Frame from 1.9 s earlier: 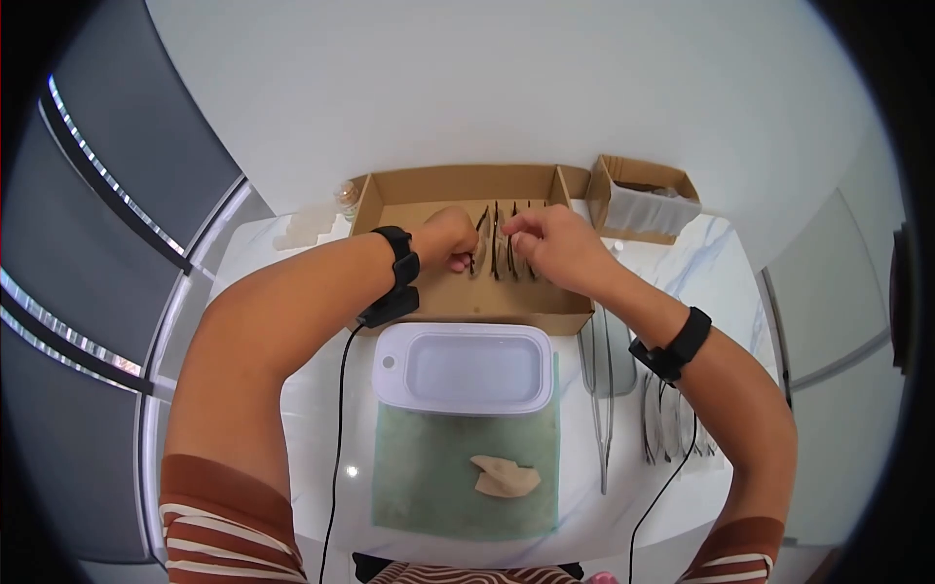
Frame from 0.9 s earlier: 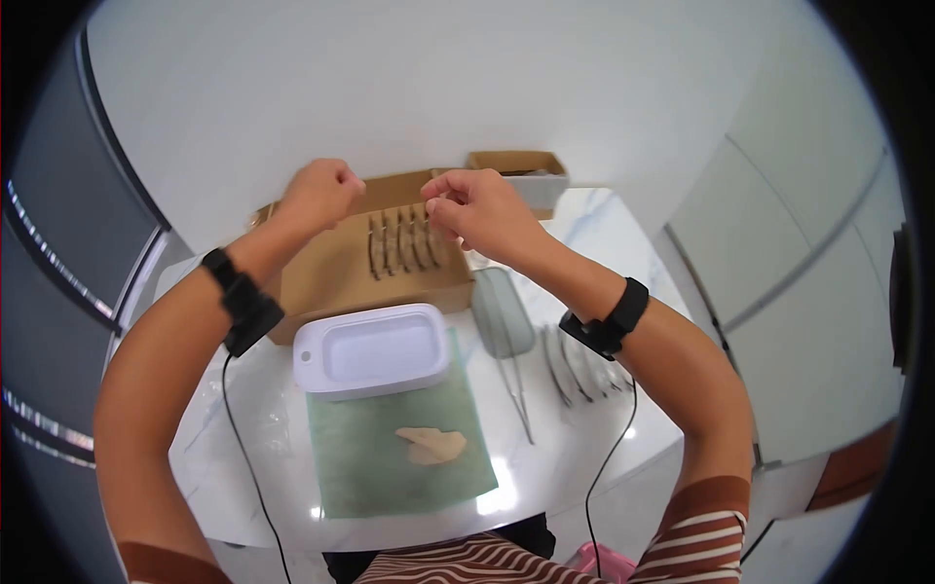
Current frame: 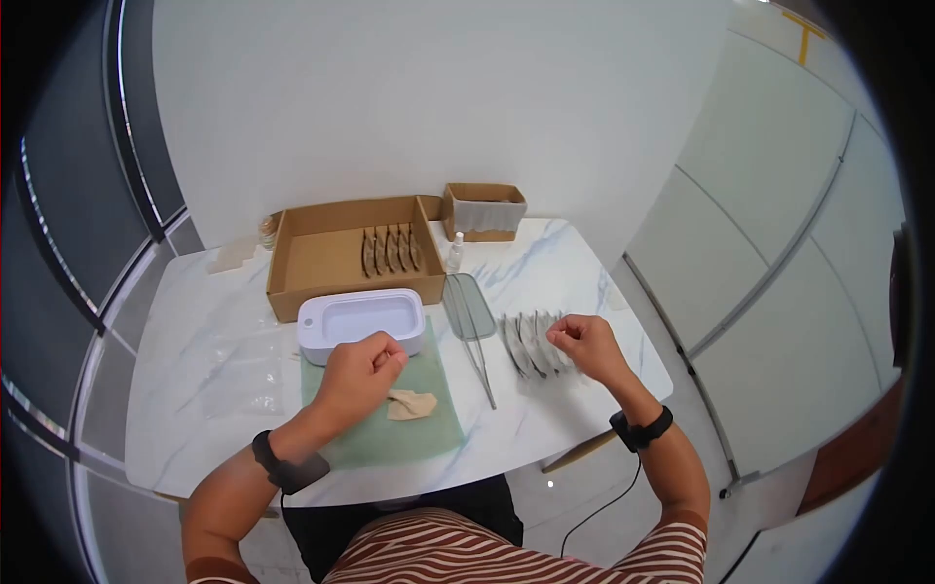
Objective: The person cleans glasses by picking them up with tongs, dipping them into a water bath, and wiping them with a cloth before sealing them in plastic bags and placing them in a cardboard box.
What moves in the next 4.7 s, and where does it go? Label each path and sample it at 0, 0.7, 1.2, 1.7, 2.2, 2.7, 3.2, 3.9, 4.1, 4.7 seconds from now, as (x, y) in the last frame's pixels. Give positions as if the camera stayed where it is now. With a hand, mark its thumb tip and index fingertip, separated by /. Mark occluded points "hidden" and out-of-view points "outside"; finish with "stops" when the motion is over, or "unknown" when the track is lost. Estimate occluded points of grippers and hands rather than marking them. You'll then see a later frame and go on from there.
black-framed glasses: (514, 346) (520, 362) (464, 356) (332, 417) (334, 424) (343, 404) (349, 406) (356, 409) stops
clear plastic bag: (516, 350) (522, 366) (475, 354) (346, 412) (355, 418) (357, 396) (364, 392) (357, 401) stops
left hand: (402, 358)/(397, 363) (504, 342)/(508, 341) (445, 331)/(444, 329) (307, 409)/(304, 407) (315, 438)/(310, 416) (318, 420)/(316, 405) (322, 421)/(325, 407) (325, 423)/(330, 408) (328, 421)/(330, 404) (321, 412)/(327, 403)
right hand: (553, 333)/(555, 334) (533, 390)/(539, 382) (521, 362)/(521, 356) (377, 406)/(375, 400) (402, 404)/(399, 394) (401, 394)/(391, 386) (406, 376)/(397, 374) (400, 384)/(386, 383) (394, 395)/(385, 391) (388, 391)/(384, 387)

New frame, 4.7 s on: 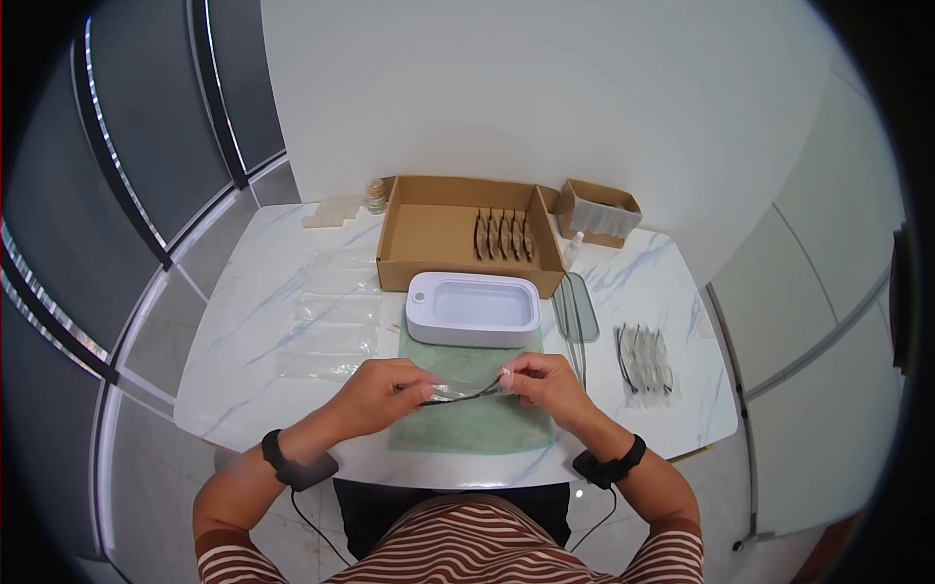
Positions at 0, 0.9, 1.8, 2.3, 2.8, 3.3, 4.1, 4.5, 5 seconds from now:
black-framed glasses: (466, 391) (490, 294) (478, 307) stops
clear plastic bag: (460, 387) (427, 360) (383, 295) (339, 319) (310, 318) stops
left hand: (431, 393)/(437, 384) (376, 371)/(387, 374) (327, 302)/(330, 304) (303, 319)/(307, 315) (299, 267)/(291, 260) (356, 236)/(329, 278) (414, 334)/(416, 297) (408, 326)/(415, 299) (357, 209)/(339, 252)
right hand: (502, 382)/(497, 377) (529, 275)/(529, 282) (602, 258)/(588, 254) (511, 317)/(504, 316) (537, 301)/(527, 299) (615, 321)/(611, 314) (582, 343)/(579, 330) (586, 341)/(583, 326) (571, 353)/(592, 316)

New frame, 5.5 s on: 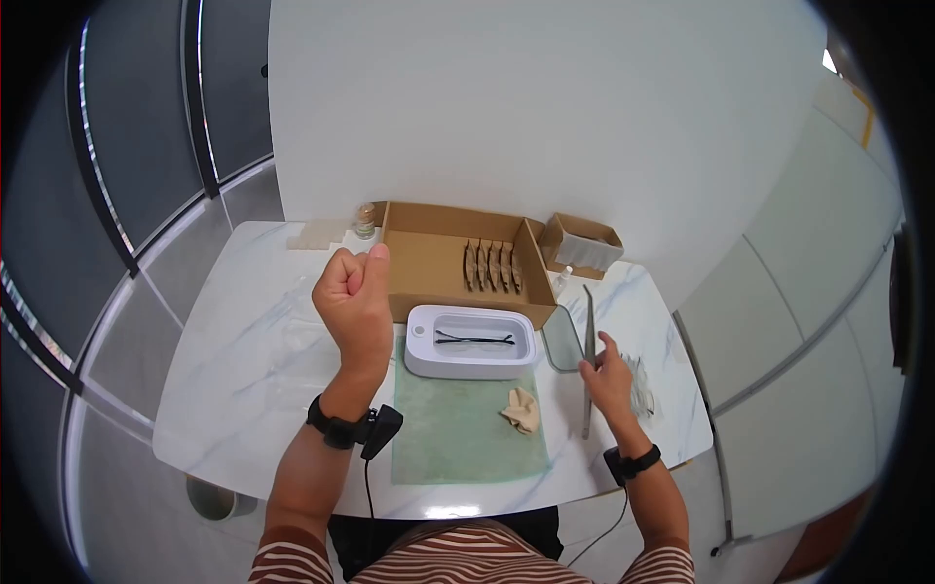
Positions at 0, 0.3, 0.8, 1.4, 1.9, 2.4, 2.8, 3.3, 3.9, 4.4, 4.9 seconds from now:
long metal tongs: (589, 359) (597, 344) (560, 341) (561, 351) (566, 333) (567, 341) (562, 334) (557, 335) (557, 344) (558, 337) (553, 333)
left hand: (377, 246)/(351, 294) (396, 252)/(368, 298) (380, 250)/(354, 299) (390, 251)/(363, 296) (393, 250)/(367, 294) (395, 249)/(367, 291) (397, 249)/(368, 294) (436, 308)/(418, 297) (435, 359)/(429, 312) stops
right hand: (582, 367)/(601, 333) (606, 363)/(603, 334) (562, 353)/(556, 337) (560, 365)/(551, 348) (576, 351)/(568, 327) (576, 359)/(567, 337) (567, 351)/(560, 331) (559, 350)/(549, 334) (562, 359)/(549, 335) (567, 353)/(552, 330) (562, 346)/(548, 330)

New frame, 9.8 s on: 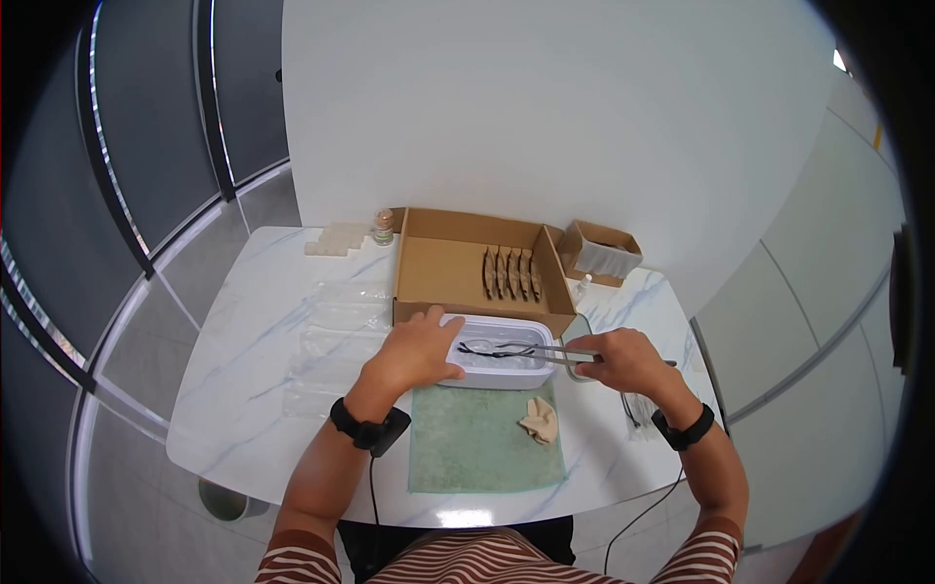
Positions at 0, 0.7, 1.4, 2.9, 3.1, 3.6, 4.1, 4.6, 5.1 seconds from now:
black-framed glasses: (495, 350) (495, 349) (489, 349) (532, 284) (528, 298) (528, 295) (524, 316) (523, 322) (483, 411)
long metal tongs: (581, 356) (578, 333) (564, 341) (593, 314) (592, 320) (593, 318) (587, 334) (585, 338) (547, 398)
right hand: (581, 372)/(573, 351) (585, 348)/(573, 325) (568, 357)/(554, 335) (588, 337)/(584, 312) (590, 344)/(585, 320) (590, 340)/(587, 315) (595, 354)/(591, 331) (599, 357)/(593, 332) (561, 408)/(547, 392)

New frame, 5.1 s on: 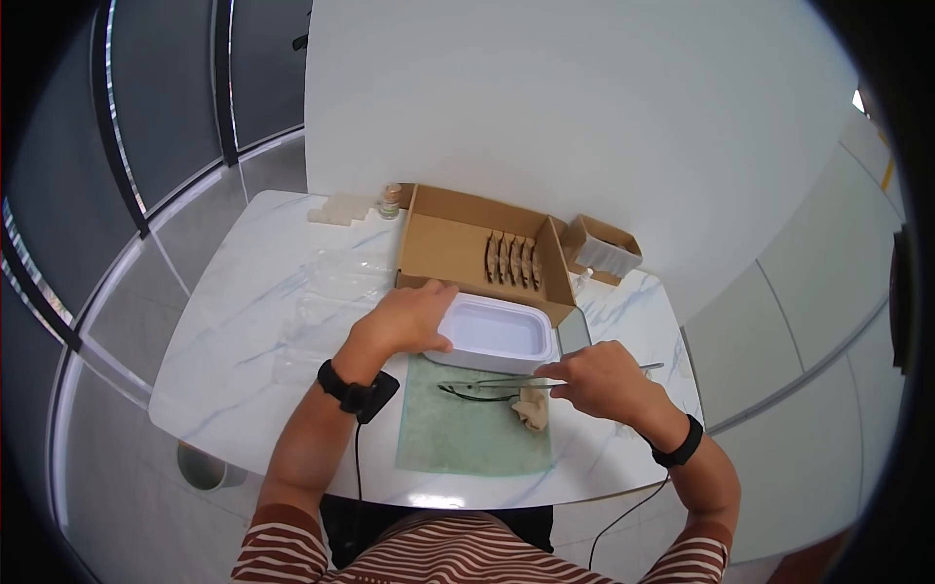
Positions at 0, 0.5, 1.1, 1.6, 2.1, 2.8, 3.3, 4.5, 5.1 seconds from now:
black-framed glasses: (478, 391) (468, 391) (468, 391) (468, 391) (476, 391) (476, 395) (496, 415) (493, 433) (488, 416)
long metal tongs: (546, 381) (617, 350) (593, 372) (595, 374) (602, 376) stops
beige wiping cloth: (532, 409) (532, 409) (532, 409) (532, 409) (524, 406) (542, 392) (497, 419) (512, 414) (536, 429)
left hand: (444, 349)/(449, 289) (443, 348)/(449, 289) (447, 350)/(452, 292) (445, 347)/(452, 296) (443, 404)/(442, 398) (448, 401)/(447, 396) (476, 430)/(472, 425) (477, 395)/(481, 395) (456, 412)/(456, 404)
right hand: (557, 394)/(544, 377) (614, 369)/(603, 338) (587, 379)/(597, 361) (585, 372)/(595, 353) (527, 423)/(526, 406) (550, 414)/(552, 393) (522, 429)/(509, 417) (527, 423)/(523, 411) (551, 441)/(541, 434)

